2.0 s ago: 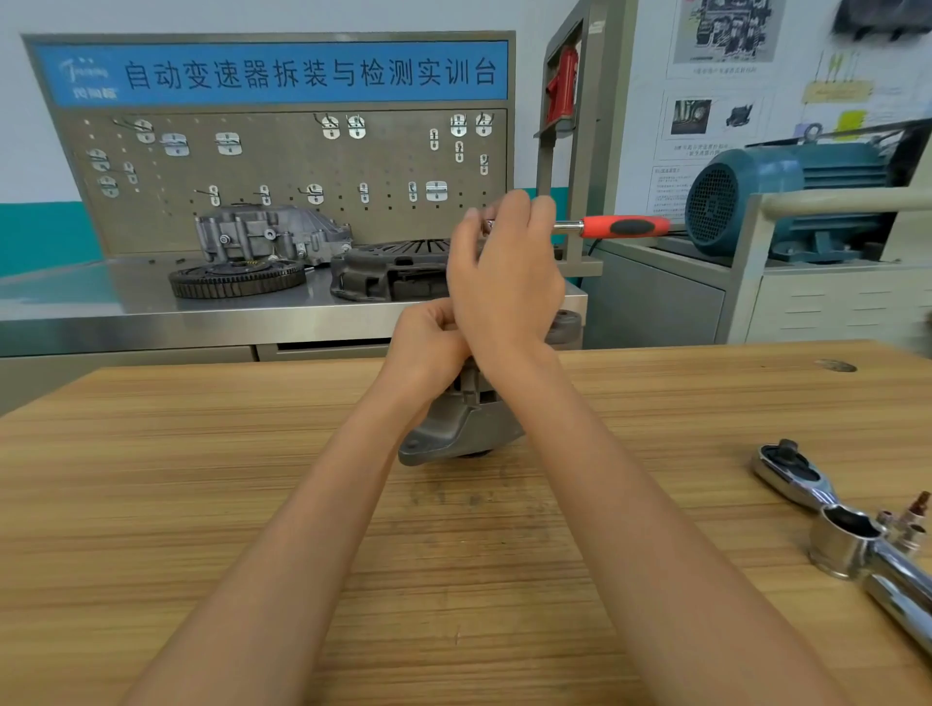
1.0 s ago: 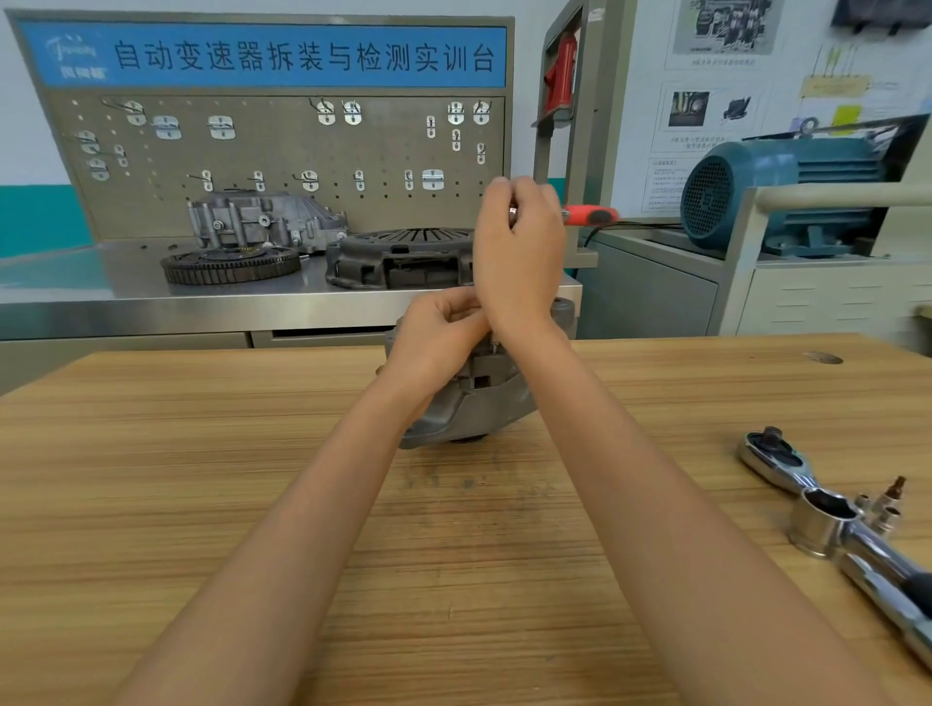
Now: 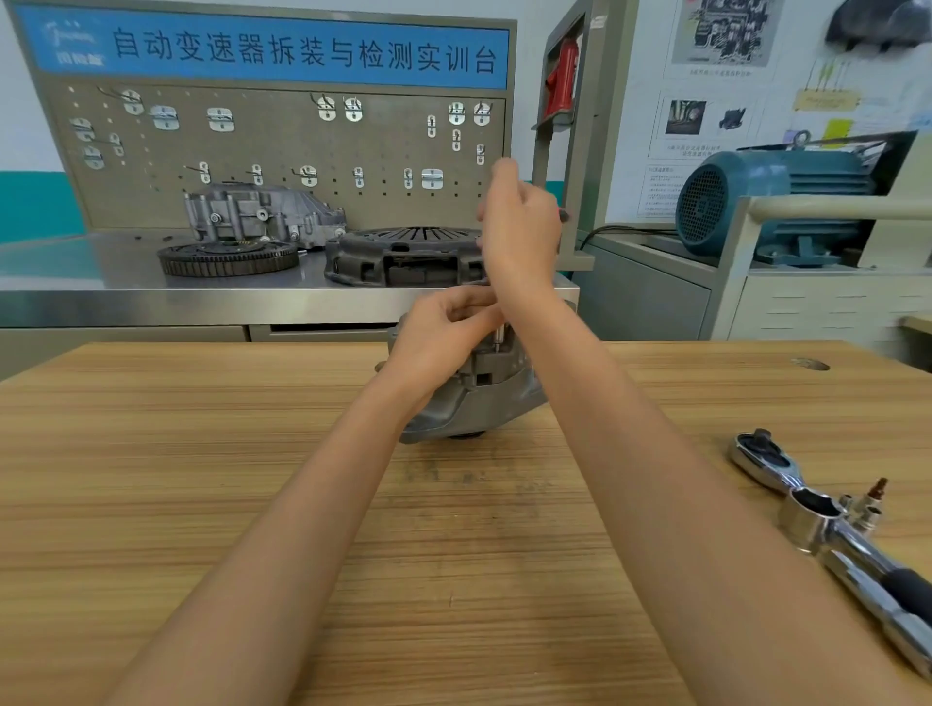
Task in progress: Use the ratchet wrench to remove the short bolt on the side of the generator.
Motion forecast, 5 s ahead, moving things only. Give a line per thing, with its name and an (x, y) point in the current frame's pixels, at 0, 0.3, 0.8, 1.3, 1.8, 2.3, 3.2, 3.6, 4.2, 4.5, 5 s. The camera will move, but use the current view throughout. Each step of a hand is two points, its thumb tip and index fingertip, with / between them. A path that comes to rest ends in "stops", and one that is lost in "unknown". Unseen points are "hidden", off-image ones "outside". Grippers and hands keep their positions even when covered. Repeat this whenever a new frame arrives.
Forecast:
red-handled ratchet wrench with extension socket: (507, 230) (498, 227) (536, 219) (542, 215) (501, 223) (538, 217) (581, 254) (589, 366) (599, 395) (634, 429) (683, 480)
gray metal generator (alternator): (473, 380) (473, 380) (473, 380) (473, 380) (473, 380) (473, 380) (474, 371) (474, 371) (476, 387) (485, 424) (499, 469)
left hand: (507, 307)/(515, 296) (512, 306)/(515, 301) (501, 310)/(508, 302) (490, 316)/(500, 311) (512, 311)/(517, 305) (500, 315)/(507, 306) (428, 308)/(450, 355) (426, 308)/(452, 353) (432, 321)/(445, 382) (436, 347)/(451, 420) (437, 378)/(455, 456)
right hand: (498, 171)/(488, 215) (493, 179)/(490, 208) (492, 179)/(486, 223) (497, 186)/(476, 225) (495, 175)/(490, 213) (488, 190)/(481, 219) (578, 191)/(560, 203) (520, 301)/(534, 333) (531, 322)/(540, 346) (552, 344)/(560, 373) (586, 374)/(596, 407)

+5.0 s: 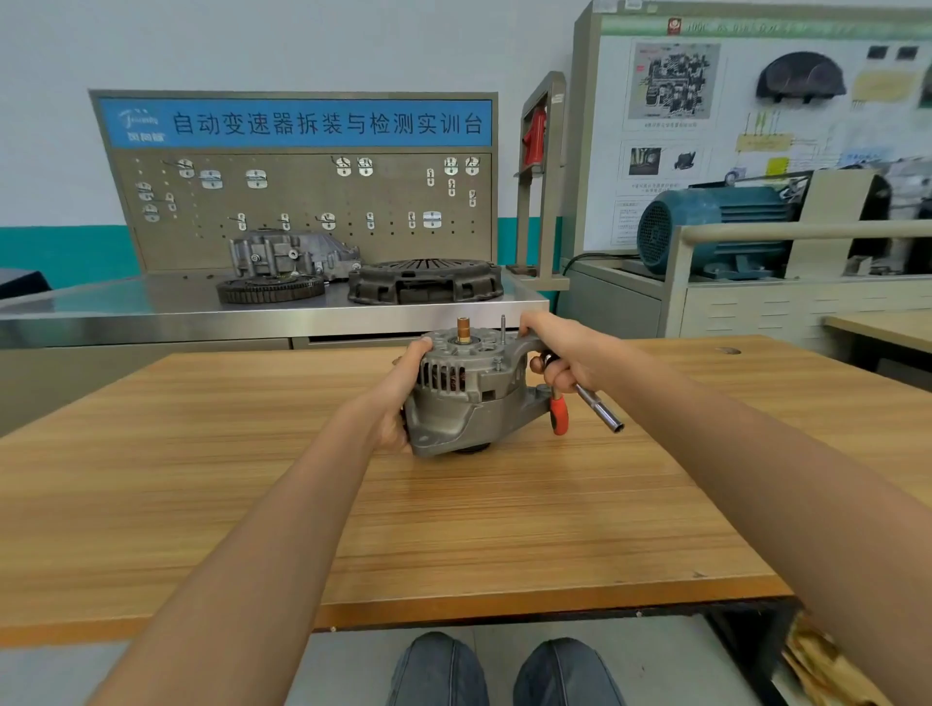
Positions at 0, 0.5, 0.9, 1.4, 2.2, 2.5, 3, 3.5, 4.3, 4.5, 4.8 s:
red-handled ratchet wrench with extension socket: (574, 387) (614, 295) (568, 234) (552, 249) (562, 256) (501, 275) (502, 282) (502, 278) (501, 265) (504, 269) (555, 256)
left hand: (436, 340)/(449, 391) (466, 317)/(480, 325) (528, 305)/(531, 300) (506, 316)/(516, 318) (492, 331)/(502, 331) (501, 327)/(502, 323) (506, 323)/(511, 323) (511, 317)/(520, 322) (512, 320)/(529, 328) (507, 326)/(519, 326) (486, 334)/(490, 336)
right hand: (519, 332)/(525, 350) (594, 243)/(582, 256) (509, 206)/(495, 227) (486, 257)/(472, 247) (494, 252)/(498, 235) (476, 248)/(483, 240) (469, 229)/(473, 263) (486, 213)/(487, 261) (496, 207)/(490, 256) (491, 214)/(482, 257) (471, 253)/(479, 260)

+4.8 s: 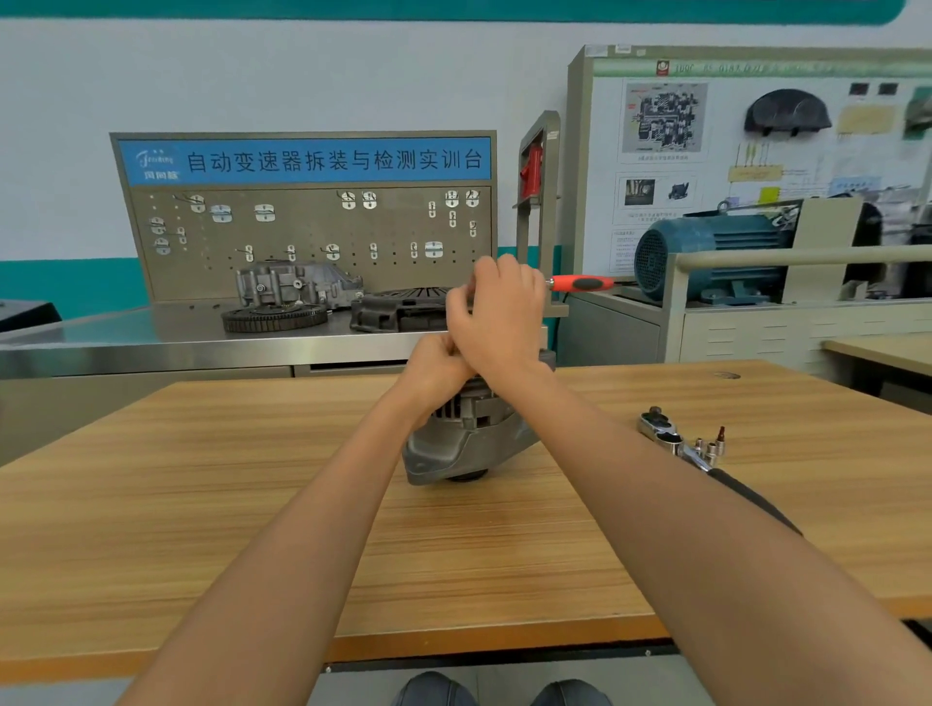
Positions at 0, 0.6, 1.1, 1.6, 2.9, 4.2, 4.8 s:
red-handled ratchet wrench with extension socket: (546, 284) (494, 299) (492, 294) (559, 288) (498, 289) (528, 279) (492, 299)
left hand: (480, 360)/(484, 362) (488, 360)/(499, 362) (503, 354)/(513, 349) (477, 361)/(488, 363) (506, 356)/(512, 365) (480, 361)/(490, 356) (505, 349)/(516, 342)
right hand: (465, 282)/(472, 288) (480, 251)/(456, 293) (468, 250)/(474, 286) (469, 288)/(482, 286) (476, 257)/(480, 291) (459, 277)/(461, 299) (493, 243)/(492, 278)

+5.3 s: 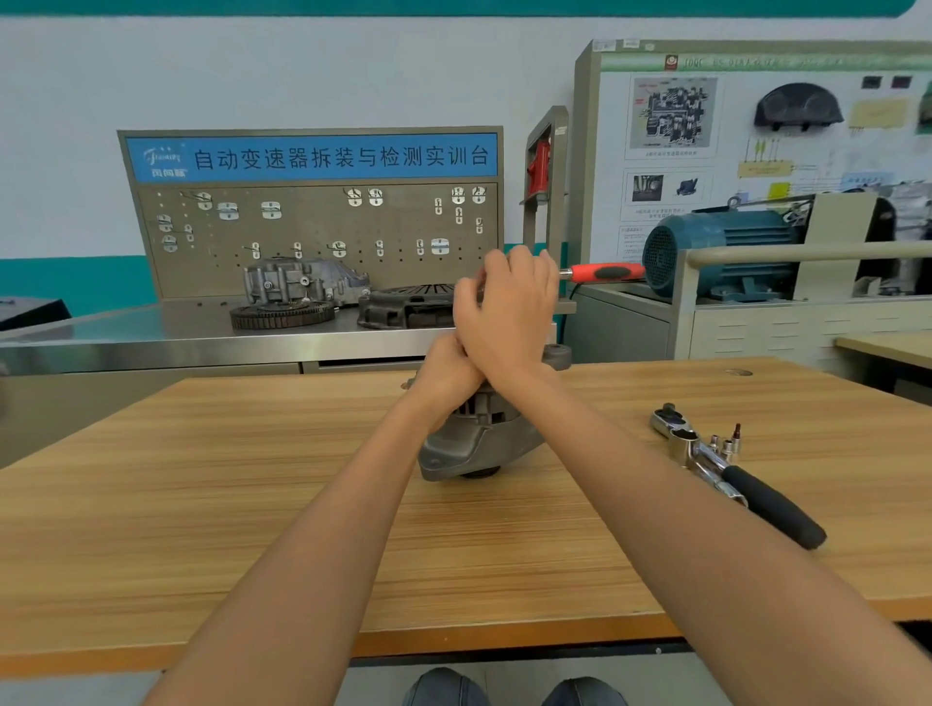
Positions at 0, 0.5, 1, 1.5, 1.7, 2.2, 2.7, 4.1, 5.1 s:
red-handled ratchet wrench with extension socket: (562, 274) (507, 284) (535, 267) (572, 279) (566, 276) (511, 293) (508, 294) (566, 279) (558, 277)
left hand: (490, 354)/(500, 357) (519, 344)/(534, 342) (505, 348)/(520, 348) (485, 358)/(500, 359) (494, 356)/(509, 346) (507, 351)/(522, 347) (506, 346)/(518, 342) (492, 362)/(506, 364) (488, 351)/(496, 357)
right hand: (478, 275)/(481, 285) (506, 240)/(493, 270) (475, 253)/(471, 291) (473, 294)/(493, 275) (470, 282)/(488, 272) (481, 252)/(478, 284) (489, 252)/(489, 284) (492, 284)/(494, 285) (487, 271)/(487, 286)

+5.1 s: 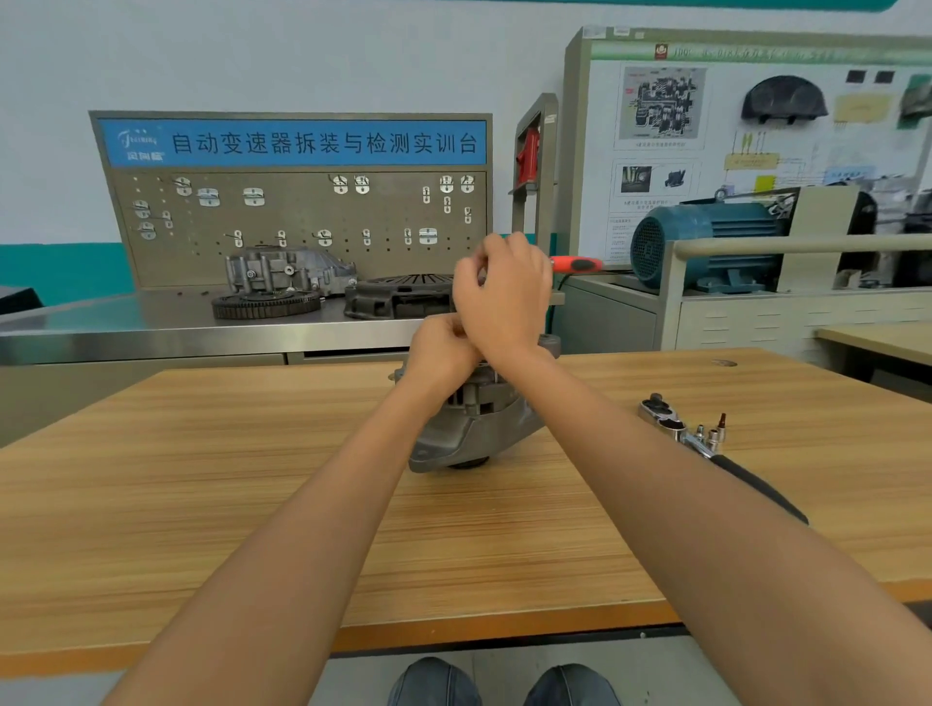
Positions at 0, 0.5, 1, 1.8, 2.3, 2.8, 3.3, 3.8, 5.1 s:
red-handled ratchet wrench with extension socket: (548, 265) (490, 269) (533, 259) (497, 277) (489, 278) (483, 270) (488, 274) (546, 259) (494, 283)
left hand: (477, 341)/(485, 347) (499, 333)/(506, 325) (484, 334)/(498, 334) (507, 324)/(511, 325) (500, 315)/(519, 326) (496, 317)/(508, 320) (497, 319)/(517, 319) (481, 333)/(499, 322) (511, 323)/(529, 332)
right hand: (476, 259)/(476, 275) (499, 231)/(473, 263) (476, 239)/(474, 277) (496, 233)/(487, 266) (479, 230)/(472, 259) (477, 230)/(466, 261) (481, 235)/(469, 268) (459, 259)/(472, 264) (484, 233)/(488, 263)

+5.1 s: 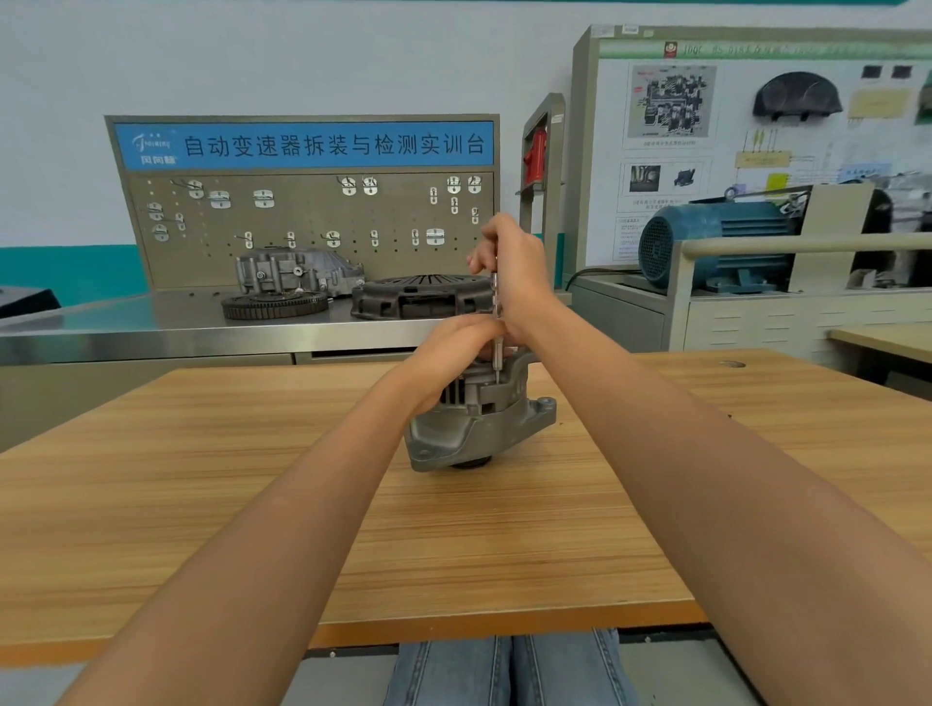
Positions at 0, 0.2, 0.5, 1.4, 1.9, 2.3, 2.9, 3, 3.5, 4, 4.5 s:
red-handled ratchet wrench with extension socket: (495, 284) (496, 277) (546, 263) (548, 263) (498, 279) (527, 263) (559, 262) (558, 263) (496, 272) (498, 278) (566, 264)
left hand: (512, 324)/(530, 333) (514, 320)/(528, 330) (483, 341)/(495, 344) (477, 341)/(490, 346) (495, 330)/(508, 331) (499, 337)/(510, 334) (487, 339)/(498, 336) (486, 337)/(497, 336) (507, 336)/(521, 334) (500, 332)/(517, 327) (490, 332)/(500, 323)
right hand: (485, 234)/(488, 264) (489, 230)/(488, 256) (473, 255)/(474, 272) (467, 247)/(468, 273) (483, 234)/(469, 268) (471, 232)/(479, 274) (466, 262)/(472, 269) (469, 258)/(477, 261) (490, 233)/(484, 262) (483, 228)/(482, 265) (467, 263)/(482, 263)

